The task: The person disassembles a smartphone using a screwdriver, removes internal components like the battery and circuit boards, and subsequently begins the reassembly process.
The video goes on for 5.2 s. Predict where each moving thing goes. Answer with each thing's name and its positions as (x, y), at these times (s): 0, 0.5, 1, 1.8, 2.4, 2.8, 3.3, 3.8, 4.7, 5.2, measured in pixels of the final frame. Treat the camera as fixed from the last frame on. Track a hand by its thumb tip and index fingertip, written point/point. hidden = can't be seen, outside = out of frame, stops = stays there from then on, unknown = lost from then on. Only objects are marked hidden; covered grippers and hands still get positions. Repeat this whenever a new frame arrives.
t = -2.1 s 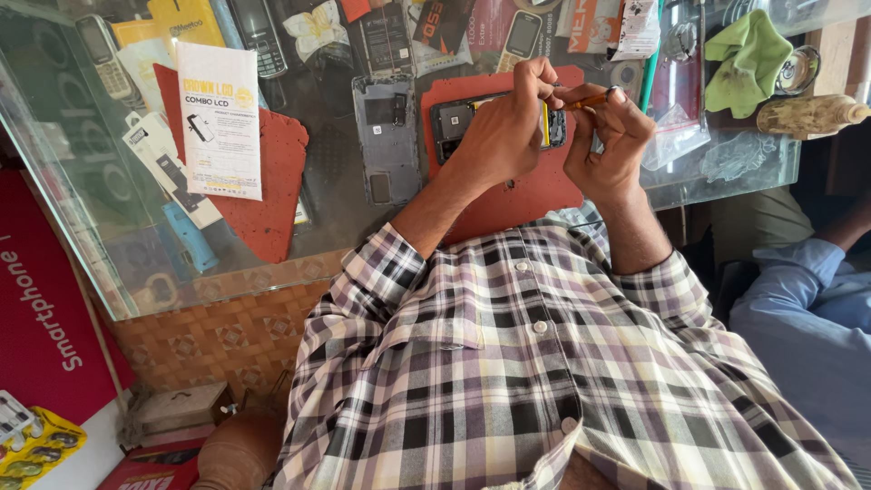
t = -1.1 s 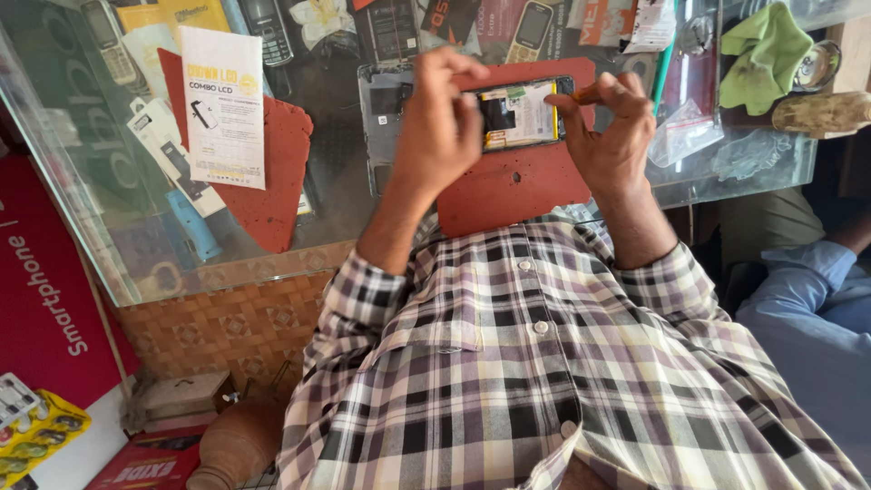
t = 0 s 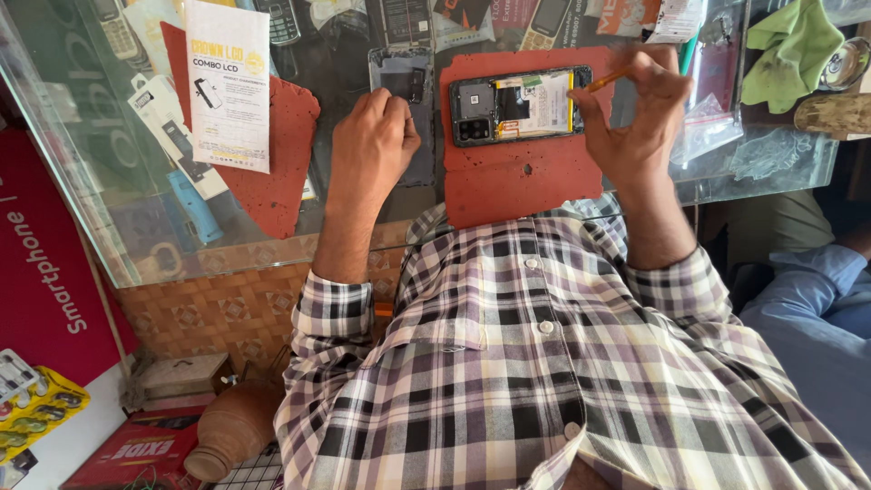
orange precision screwdriver: (604, 80) (614, 80) (628, 120) (598, 178) (617, 125) (641, 130) (647, 134) (648, 132) (620, 139) (624, 124)
left hand: (401, 120)/(396, 121) (401, 124)/(390, 119) (482, 151)/(460, 134) (547, 162)/(526, 131) (559, 133)/(595, 100) (591, 151)/(594, 117) (590, 143)/(580, 137) (600, 145)/(589, 130) (589, 136)/(591, 124) (562, 130)/(579, 126)
right hand: (584, 91)/(649, 66) (589, 83)/(672, 64) (600, 127)/(689, 120) (580, 175)/(630, 181) (612, 136)/(652, 121) (630, 138)/(685, 124) (634, 140)/(693, 129) (628, 139)/(708, 124) (614, 142)/(650, 143) (615, 130)/(656, 119)

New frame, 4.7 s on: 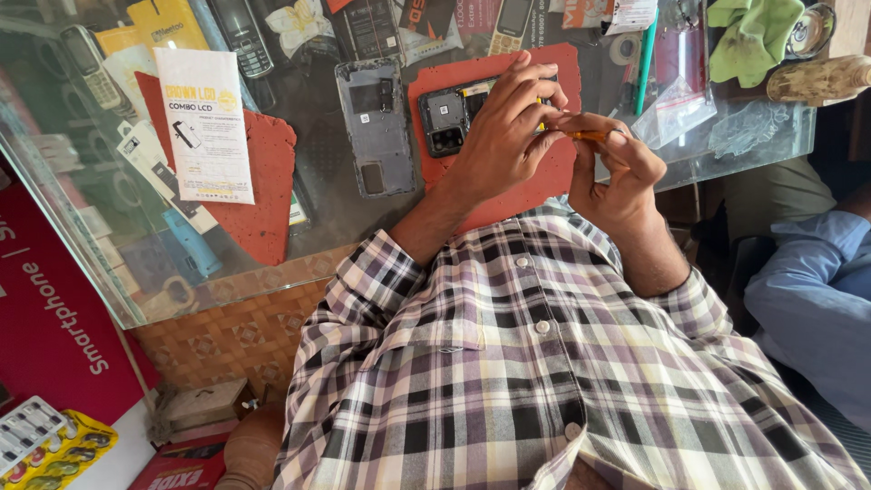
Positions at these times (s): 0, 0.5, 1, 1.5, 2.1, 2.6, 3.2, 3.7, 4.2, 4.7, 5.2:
orange precision screwdriver: (585, 135) (589, 118) (588, 116) (588, 115) (589, 118) (588, 118) (589, 119) (598, 118) (588, 127) (599, 124) (595, 118)
left hand: (561, 132)/(559, 120) (534, 129)/(550, 123) (551, 134)/(549, 125) (556, 131)/(549, 122) (555, 130)/(559, 98) (554, 130)/(558, 100) (555, 130)/(559, 103) (562, 129)/(553, 121) (559, 128)/(549, 128) (556, 126)/(548, 126) (568, 130)/(554, 115)
right hand: (583, 137)/(611, 136) (584, 124)/(617, 111) (581, 124)/(616, 108) (582, 123)/(616, 107) (583, 124)/(615, 109) (582, 126)/(615, 111) (583, 125)/(617, 110) (586, 125)/(629, 110) (578, 131)/(618, 125) (584, 126)/(630, 121) (587, 124)/(625, 113)

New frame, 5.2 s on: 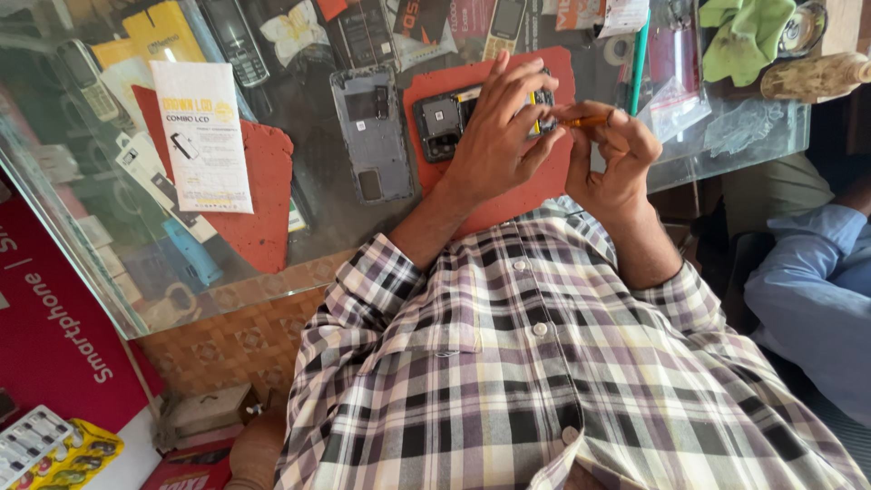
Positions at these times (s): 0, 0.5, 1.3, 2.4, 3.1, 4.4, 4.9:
left hand: (560, 133)/(545, 119) (551, 135)/(539, 84) (550, 133)/(537, 89) (551, 133)/(537, 110) (551, 134)/(545, 122) (543, 124)/(551, 121) (534, 130)/(546, 127)

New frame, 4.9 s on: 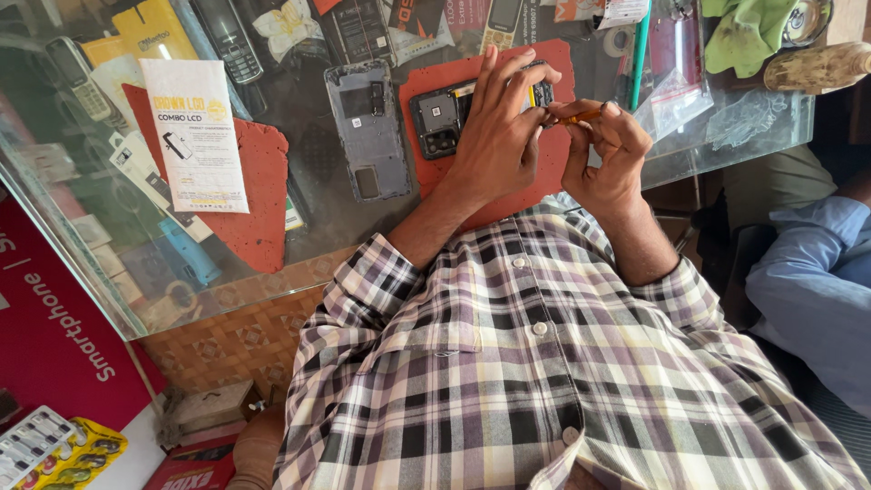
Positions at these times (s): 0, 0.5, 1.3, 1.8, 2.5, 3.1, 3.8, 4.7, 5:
orange precision screwdriver: (578, 117) (580, 116) (582, 115) (583, 115) (597, 105) (593, 91) (564, 90) (571, 94) (590, 89)
left hand: (533, 127)/(546, 124) (542, 130)/(543, 123) (547, 128)/(549, 100) (550, 126)/(550, 105) (549, 132)/(540, 98) (507, 113)/(517, 89) (497, 111)/(509, 88) (376, 140)/(368, 143) (369, 137)/(360, 140)
right hand: (576, 125)/(606, 108) (577, 122)/(609, 106) (573, 123)/(608, 107) (575, 124)/(613, 108) (587, 114)/(636, 94) (581, 97)/(630, 76) (569, 99)/(625, 83) (572, 106)/(597, 91) (569, 95)/(616, 80)

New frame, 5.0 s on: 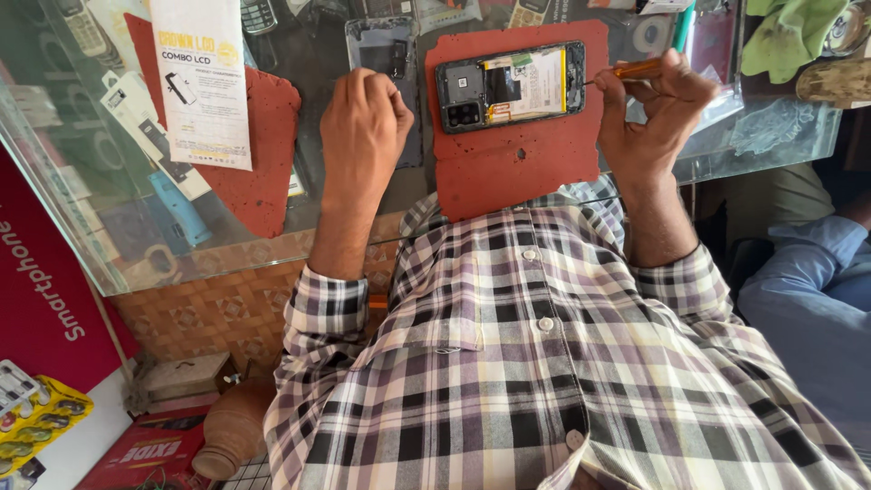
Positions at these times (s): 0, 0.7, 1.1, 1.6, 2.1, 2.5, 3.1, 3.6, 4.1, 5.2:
orange precision screwdriver: (631, 71) (633, 149) (618, 145) (611, 78) (609, 75) (607, 76) (598, 74) (610, 76) (611, 68) (615, 77)
left hand: (393, 95)/(384, 96) (552, 138)/(531, 124) (558, 140)/(542, 134) (553, 89)/(566, 58) (537, 98)/(562, 64) (541, 100)/(563, 63) (515, 82)/(526, 55) (409, 63)/(408, 55) (415, 55)/(405, 50) (426, 106)/(382, 72)
right hand: (607, 76)/(663, 62) (599, 144)/(687, 161) (590, 138)/(661, 157) (605, 88)/(645, 65) (605, 87)/(645, 65) (604, 87)/(641, 65) (585, 75)/(623, 56) (598, 72)/(633, 56) (599, 86)/(637, 61) (601, 76)/(646, 56)

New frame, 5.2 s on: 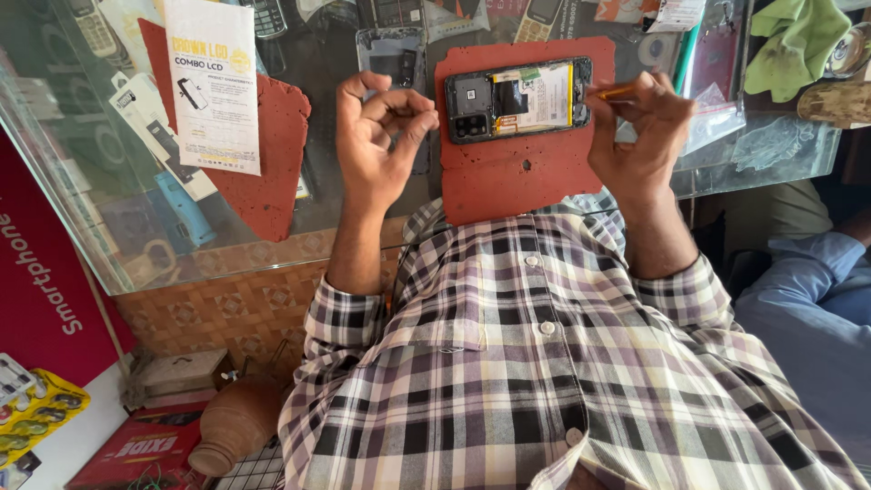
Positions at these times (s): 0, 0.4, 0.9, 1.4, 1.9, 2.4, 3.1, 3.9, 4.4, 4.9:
orange precision screwdriver: (615, 93) (597, 154) (569, 187) (555, 187) (621, 65) (611, 57) (621, 43) (607, 38) (656, 94) (627, 157)
left hand: (430, 115)/(388, 81) (494, 156)/(460, 128) (519, 169)/(489, 141) (520, 170)/(495, 145) (575, 82)/(572, 30) (576, 89)/(574, 32) (379, 85)/(379, 73) (415, 113)/(410, 107) (472, 122)/(455, 115) (549, 145)/(511, 126)
right hand: (602, 91)/(646, 74) (572, 153)/(650, 154) (550, 191)/(612, 199) (543, 182)/(571, 185) (613, 73)/(661, 65) (612, 66)/(647, 50) (593, 44)/(686, 27) (613, 40)/(657, 7) (624, 96)/(706, 101) (590, 155)/(689, 169)

